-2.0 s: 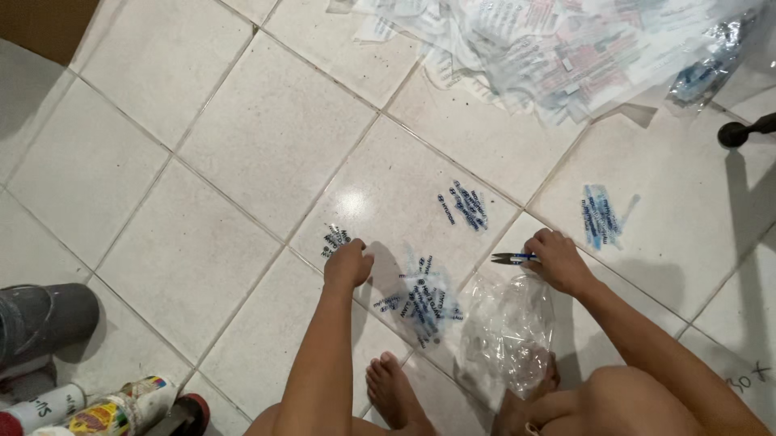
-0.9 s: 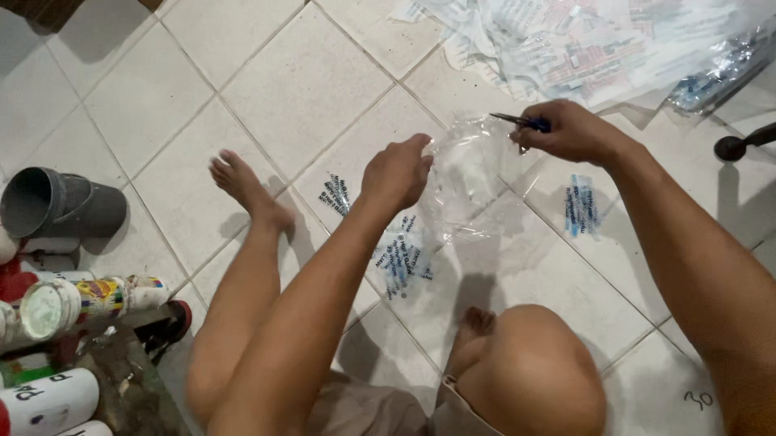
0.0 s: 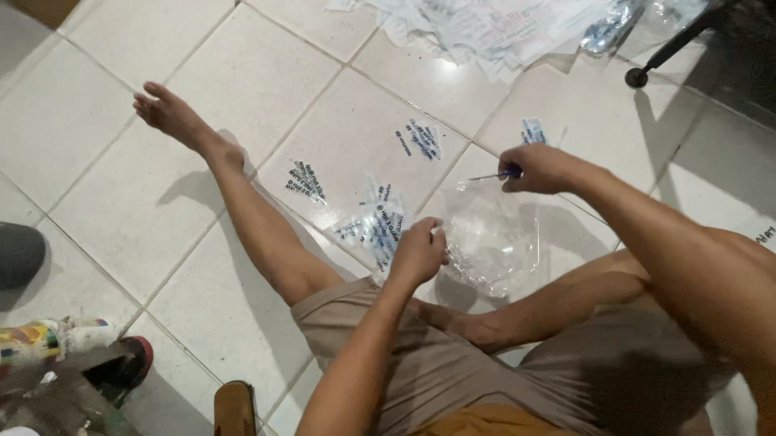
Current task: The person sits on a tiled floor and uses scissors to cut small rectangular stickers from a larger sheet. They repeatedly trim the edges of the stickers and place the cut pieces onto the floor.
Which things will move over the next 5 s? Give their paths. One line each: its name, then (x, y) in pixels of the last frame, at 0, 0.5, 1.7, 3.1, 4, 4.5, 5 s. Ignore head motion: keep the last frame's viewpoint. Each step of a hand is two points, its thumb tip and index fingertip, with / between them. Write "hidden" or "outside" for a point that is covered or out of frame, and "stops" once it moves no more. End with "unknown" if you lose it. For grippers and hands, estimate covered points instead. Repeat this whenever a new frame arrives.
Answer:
blue-handled thread snips: (500, 176) (521, 205) (524, 196) (493, 214) (476, 275) (478, 269) (484, 274)
sticker sheet with Hall 3 GJAW top line: hidden hidden (372, 239) (435, 246) (432, 269) (443, 273) (444, 275)
left hand: (446, 235)/(445, 229) (464, 271)/(431, 241) (395, 248)/(379, 217) (467, 245)/(471, 254) (457, 250)/(454, 249) (467, 252)/(473, 256) (472, 269)/(480, 290)
right hand: (504, 189)/(502, 180) (513, 216)/(508, 211) (517, 200)/(515, 212) (473, 234)/(474, 230) (488, 274)/(468, 292) (488, 271)/(479, 296) (494, 277)/(491, 302)

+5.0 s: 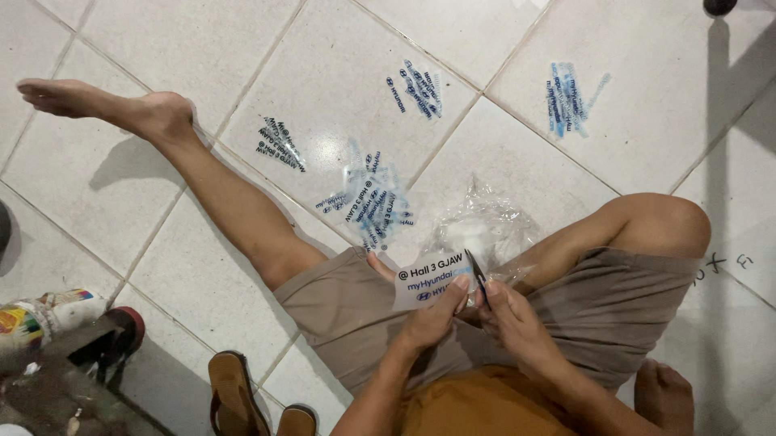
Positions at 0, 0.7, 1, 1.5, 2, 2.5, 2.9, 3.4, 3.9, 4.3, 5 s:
blue-handled thread snips: (479, 277) (490, 266) (494, 293) (488, 296) (486, 297) (488, 283) (494, 265) (497, 284) (493, 293) (489, 295) (496, 272)
sticker sheet with Hall 3 GJAW top line: (433, 281) (448, 270) (446, 271) (446, 273) (455, 283) (471, 295) (470, 303) (452, 303) (449, 309) (455, 311) (465, 311)
left hand: (465, 277)/(472, 301) (463, 280)/(464, 276) (458, 275)/(458, 305) (461, 279)/(460, 312) (473, 296)/(468, 311) (489, 312)/(485, 320) (484, 317)/(471, 320) (463, 282)/(448, 305) (474, 294)/(456, 314) (477, 301)/(475, 320) (490, 311)/(490, 316)
right hand: (490, 283)/(484, 310) (490, 284)/(471, 281) (507, 292)/(489, 317) (500, 294)/(488, 324) (496, 298)/(491, 325) (489, 284)/(470, 313) (470, 279)/(466, 278) (502, 272)/(510, 319) (506, 286)/(518, 321) (504, 295)/(507, 324) (503, 262)/(506, 298)

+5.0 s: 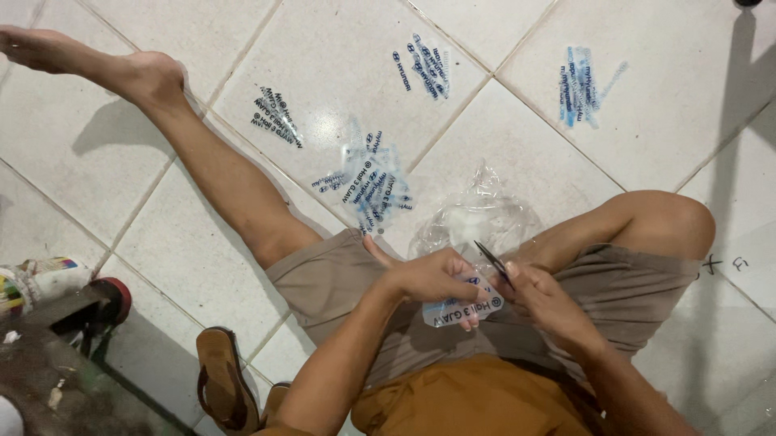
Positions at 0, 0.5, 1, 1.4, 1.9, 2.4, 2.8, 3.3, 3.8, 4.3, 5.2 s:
blue-handled thread snips: (495, 263) (512, 240) (491, 273) (485, 275) (481, 277) (478, 276) (478, 272) (470, 237) (451, 126) (437, 60) (480, 170)
sticker sheet with Hall 3 GJAW top line: (462, 302) (452, 254) (430, 245) (438, 248) (440, 252) (452, 266) (456, 266) (457, 250) (447, 150) (432, 77) (440, 105)
left hand: (487, 302)/(487, 308) (443, 284)/(461, 282) (451, 255)/(454, 268) (458, 262)/(451, 286) (457, 267)/(447, 291) (468, 284)/(466, 298) (474, 295)/(468, 304) (449, 233)/(444, 255) (439, 131)/(437, 146) (427, 70)/(425, 84) (439, 124)/(436, 142)
right hand: (503, 254)/(504, 290) (490, 247)/(491, 258) (506, 277)/(488, 293) (498, 278)/(483, 301) (494, 280)/(481, 304) (490, 278)/(484, 306) (482, 273)/(472, 296) (481, 245)/(476, 270) (462, 127)/(456, 165) (446, 52)/(441, 87) (495, 174)/(471, 198)

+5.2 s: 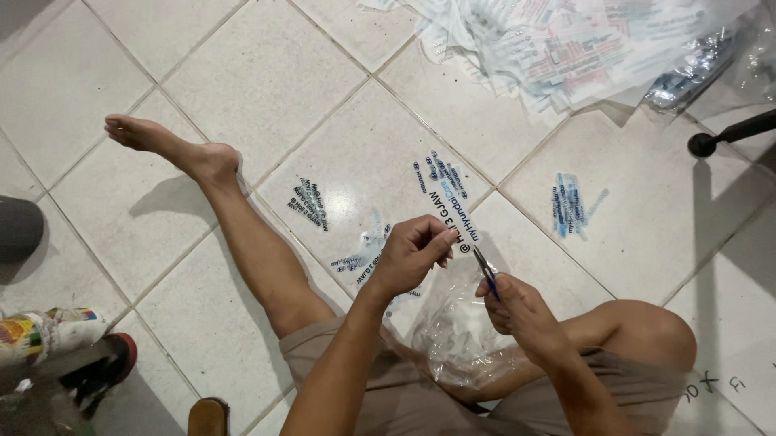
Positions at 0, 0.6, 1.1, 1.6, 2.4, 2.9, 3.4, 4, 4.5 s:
blue-handled thread snips: (486, 271) (488, 272) (492, 269) (504, 277) (518, 270) (534, 258) (580, 200) (583, 258) (561, 291)
sticker sheet with Hall 3 GJAW top line: (456, 219) (464, 230) (472, 234) (489, 248) (516, 264) (535, 257) (566, 215) (483, 306) hidden
left hand: (454, 234)/(451, 247) (465, 248)/(460, 260) (475, 253)/(466, 267) (489, 263)/(488, 274) (517, 282)/(514, 289) (531, 273)/(525, 282) (560, 226)/(554, 231) (477, 320)/(466, 330) (416, 307)/(411, 321)
right hand: (499, 277)/(478, 295) (501, 282)/(484, 302) (506, 281)/(489, 303) (519, 281)/(495, 303) (531, 274)/(519, 302) (543, 256)/(534, 283) (587, 202)/(572, 222) (594, 253)/(572, 267) (566, 287)/(547, 303)

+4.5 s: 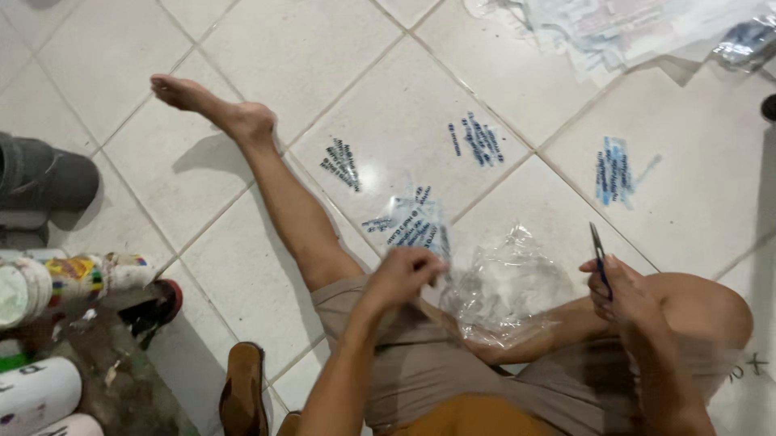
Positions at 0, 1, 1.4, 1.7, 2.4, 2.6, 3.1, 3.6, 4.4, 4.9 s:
blue-handled thread snips: (600, 258) (603, 246) (598, 247) (589, 245) (501, 247) (479, 248) (515, 248) (551, 227) (569, 241) (550, 208)
sticker sheet with myHyundaiCare top line: hidden (414, 231) (413, 230) (411, 229) (417, 240) (434, 240) (468, 267) (477, 251) (499, 261) (519, 272)
left hand: (447, 265)/(442, 279) (420, 248)/(402, 225) (422, 247)/(403, 230) (420, 234)/(393, 204) (416, 233)/(438, 248) (426, 248)/(401, 216) (483, 298)/(485, 298) (494, 277)/(498, 299) (466, 253)/(481, 252) (519, 285)/(509, 301)
right hand: (606, 254)/(584, 270) (609, 244)/(587, 258) (604, 243)/(583, 261) (595, 242)/(574, 257) (480, 265)/(479, 248) (450, 265)/(453, 261) (510, 267)/(507, 274) (526, 239)/(525, 248) (547, 258)/(549, 265) (535, 227)/(533, 218)

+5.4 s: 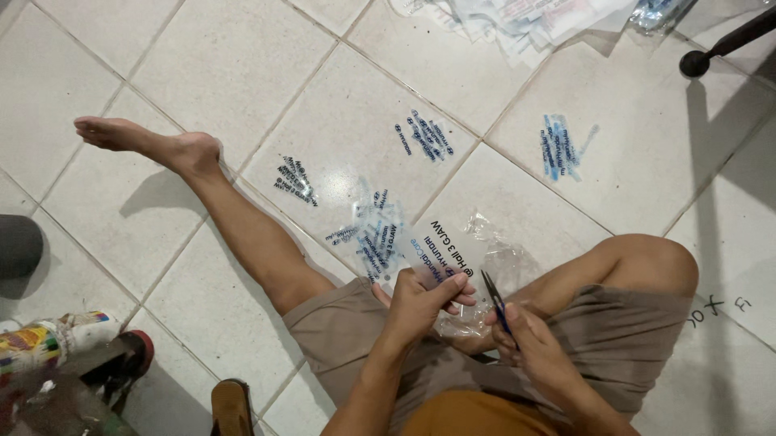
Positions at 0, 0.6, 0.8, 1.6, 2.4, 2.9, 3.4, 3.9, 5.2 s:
blue-handled thread snips: (496, 300) (488, 297) (486, 300) (494, 315) (499, 288) (486, 301) (489, 310) (483, 316) (465, 302)
sticker sheet with myHyundaiCare top line: (440, 254) (445, 264) (446, 267) (462, 303) (465, 327) (440, 309) (434, 298) (433, 297) (455, 327)
left hand: (463, 275)/(467, 280) (470, 286)/(474, 299) (470, 288)/(475, 307) (489, 330)/(490, 337) (468, 358)/(472, 355) (463, 301)/(462, 313) (464, 305)/(477, 319) (463, 313)/(470, 332) (479, 357)/(475, 362)
right hand: (511, 305)/(486, 323) (500, 302)/(487, 324) (500, 304)/(488, 327) (494, 307)/(487, 338) (478, 300)/(481, 307) (477, 319)/(470, 317) (502, 316)/(487, 339) (497, 318)/(492, 345) (463, 299)/(453, 326)

